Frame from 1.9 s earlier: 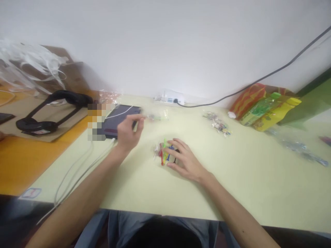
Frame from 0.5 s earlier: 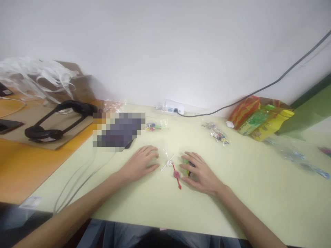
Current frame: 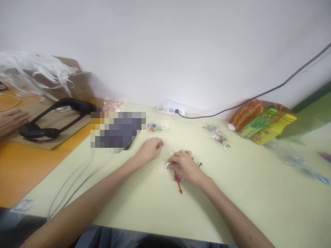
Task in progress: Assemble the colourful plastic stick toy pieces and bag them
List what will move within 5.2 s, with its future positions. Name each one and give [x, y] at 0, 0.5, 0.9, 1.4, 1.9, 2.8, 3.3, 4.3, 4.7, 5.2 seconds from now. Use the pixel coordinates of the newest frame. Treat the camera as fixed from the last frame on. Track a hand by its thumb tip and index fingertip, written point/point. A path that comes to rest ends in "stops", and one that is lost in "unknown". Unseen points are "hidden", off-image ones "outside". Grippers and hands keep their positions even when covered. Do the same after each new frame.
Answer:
white plastic spinner arrow: [168, 165] [184, 148] [182, 151] [176, 153] [177, 153] [173, 152] [168, 156] [160, 156] [158, 154] [154, 153]
small clear plastic bag: [165, 149] [167, 151] [170, 152] [170, 151] [171, 152] [171, 152] [169, 154] [162, 153] [159, 151] [157, 152]
left hand: [159, 145]/[163, 146] [158, 151]/[172, 148] [161, 150]/[166, 150] [162, 151]/[165, 152] [165, 153]/[168, 153] [167, 155]/[169, 156] [162, 151]/[167, 153] [166, 165]/[168, 142] [159, 163]/[163, 140] [160, 163]/[163, 142]
right hand: [168, 165]/[168, 168] [187, 149]/[188, 150] [186, 150]/[184, 151] [184, 151]/[184, 153] [183, 151]/[184, 156] [178, 150]/[179, 154] [178, 153]/[175, 157] [166, 157]/[162, 159] [167, 155]/[162, 156] [159, 154]/[157, 155]

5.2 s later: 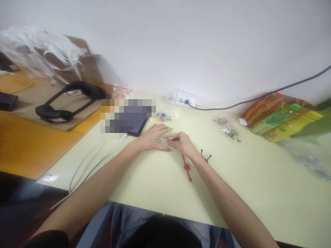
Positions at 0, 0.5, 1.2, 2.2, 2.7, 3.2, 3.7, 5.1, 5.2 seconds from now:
red plastic spinner arrow: [187, 167] [187, 167] [169, 170] [178, 137] [163, 139] stops
green plastic spinner arrow: [195, 153] [195, 153] [195, 153] [195, 153] [195, 153] [195, 153] [190, 140] [167, 141] [167, 141]
right hand: [168, 142]/[166, 143] [187, 137]/[184, 139] [179, 166]/[175, 170] [184, 137]/[182, 139] [174, 138]/[171, 141] [196, 149]/[200, 151] [190, 139]/[192, 142] [189, 136]/[186, 137] [194, 142]/[193, 144]

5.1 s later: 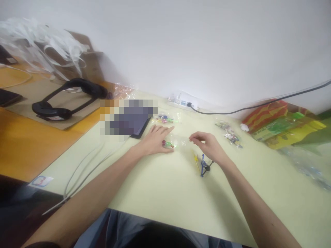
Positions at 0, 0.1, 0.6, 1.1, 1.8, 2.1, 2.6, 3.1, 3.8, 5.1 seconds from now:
yellow plastic spinner arrow: [197, 160] [197, 160] [197, 148] [185, 143] [174, 146] [171, 142] [171, 144] hidden hidden hidden
blue plastic spinner arrow: [203, 164] [203, 164] [203, 164] [203, 164] [203, 164] [203, 164] [203, 164] [200, 169] [193, 159] [171, 141]
left hand: [173, 151]/[175, 128] [173, 151]/[175, 128] [173, 150]/[175, 127] [173, 150]/[175, 127] [173, 150]/[174, 126] [174, 151]/[175, 126] [174, 150]/[175, 128] [174, 150]/[176, 128] [174, 150]/[176, 127] [171, 139]/[170, 122]
right hand: [192, 141]/[189, 142] [198, 148]/[196, 149] [196, 150]/[193, 146] [186, 143]/[181, 140] [181, 145]/[180, 147] [180, 140]/[178, 141] [186, 139]/[186, 142] [200, 166]/[197, 164] [197, 161]/[197, 167] [190, 141]/[184, 145]

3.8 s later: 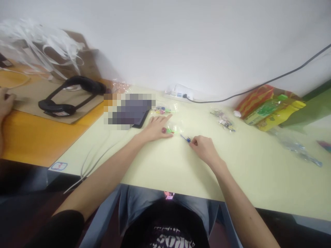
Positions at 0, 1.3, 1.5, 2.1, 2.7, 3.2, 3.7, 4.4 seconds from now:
blue plastic spinner arrow: [188, 140] [169, 127] [176, 124] [166, 126] [165, 126] [165, 126] [165, 126] hidden
black plastic spinner arrow: [202, 148] [202, 148] [202, 148] [202, 148] [202, 148] [202, 148] [200, 147] [169, 127]
small clear plastic bag: [172, 130] [163, 130] [170, 126] stops
left hand: [172, 135]/[173, 115] [168, 125]/[166, 111] [169, 125]/[165, 110] [172, 134]/[171, 112] stops
right hand: [193, 143]/[193, 148] [186, 127]/[181, 131] [183, 126]/[179, 129] [174, 129]/[170, 131] [194, 129]/[191, 129] [212, 144]/[212, 149] [202, 151]/[201, 157] [174, 127]/[171, 129]

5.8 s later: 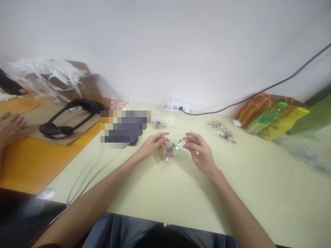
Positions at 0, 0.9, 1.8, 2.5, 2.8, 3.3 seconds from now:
small clear plastic bag: [169, 152] [176, 153] [172, 159] [172, 160] [170, 163] [172, 149]
left hand: [167, 139]/[170, 135] [168, 137]/[167, 139] [171, 142]/[169, 142] [168, 141]/[169, 145] [174, 148]/[167, 144] [161, 134]/[161, 132]
right hand: [189, 147]/[182, 149] [194, 143]/[188, 143] [185, 147]/[189, 140] [188, 146]/[186, 148] [181, 148]/[180, 151] [183, 147]/[186, 146]

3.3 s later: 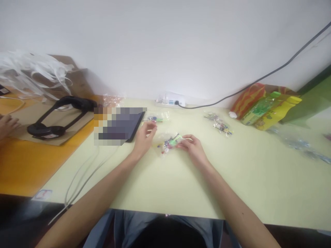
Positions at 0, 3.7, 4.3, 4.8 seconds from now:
small clear plastic bag: [170, 143] [164, 120] stops
left hand: [157, 129]/[157, 127] [168, 143]/[156, 150] [158, 141]/[161, 147] [158, 139]/[160, 146]
right hand: [179, 140]/[183, 139] outside [215, 137]/[219, 129] [217, 141]/[216, 138]

